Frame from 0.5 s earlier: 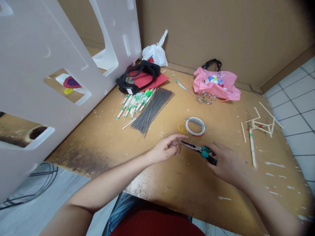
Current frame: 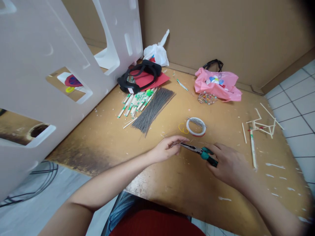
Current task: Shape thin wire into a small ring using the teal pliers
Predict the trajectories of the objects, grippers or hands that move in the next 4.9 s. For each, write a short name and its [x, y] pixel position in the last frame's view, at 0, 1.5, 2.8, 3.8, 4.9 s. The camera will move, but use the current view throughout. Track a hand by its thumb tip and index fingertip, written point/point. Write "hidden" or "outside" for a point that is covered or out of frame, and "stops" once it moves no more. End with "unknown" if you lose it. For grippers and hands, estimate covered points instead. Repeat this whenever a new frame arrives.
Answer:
teal-handled needle-nose pliers: [202, 153] [200, 151] [196, 149] [197, 151] [196, 147]
thin piece of silver wire: [177, 144] [179, 138] [177, 134] [178, 136] [176, 133]
left hand: [182, 147]/[189, 141] [179, 141]/[182, 142] [176, 137]/[179, 138] [177, 139]/[181, 139] [178, 135]/[179, 136]
right hand: [210, 158]/[206, 151] [205, 159]/[203, 149] [199, 156]/[201, 145] [199, 159]/[199, 147] [198, 154]/[199, 143]

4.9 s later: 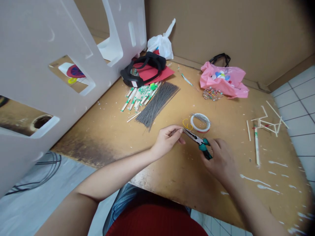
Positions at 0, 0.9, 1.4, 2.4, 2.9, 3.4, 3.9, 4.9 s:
teal-handled needle-nose pliers: [201, 143] [202, 143] [201, 142] [203, 151] [199, 154] [199, 158] stops
thin piece of silver wire: [183, 128] [182, 129] [181, 128] [183, 132] [194, 135] [199, 146] [195, 147] [194, 151]
left hand: [184, 130]/[184, 132] [184, 130]/[184, 132] [184, 130]/[184, 133] [178, 124]/[180, 126] [186, 132]/[191, 133] [193, 145]/[196, 144] [193, 146]/[193, 146] [194, 149]/[189, 152]
right hand: [203, 149]/[205, 139] [206, 149]/[208, 140] [205, 149]/[207, 141] [205, 158]/[205, 146] [199, 160]/[198, 147] [207, 149]/[202, 152] [205, 152]/[200, 156] [204, 152]/[199, 157]

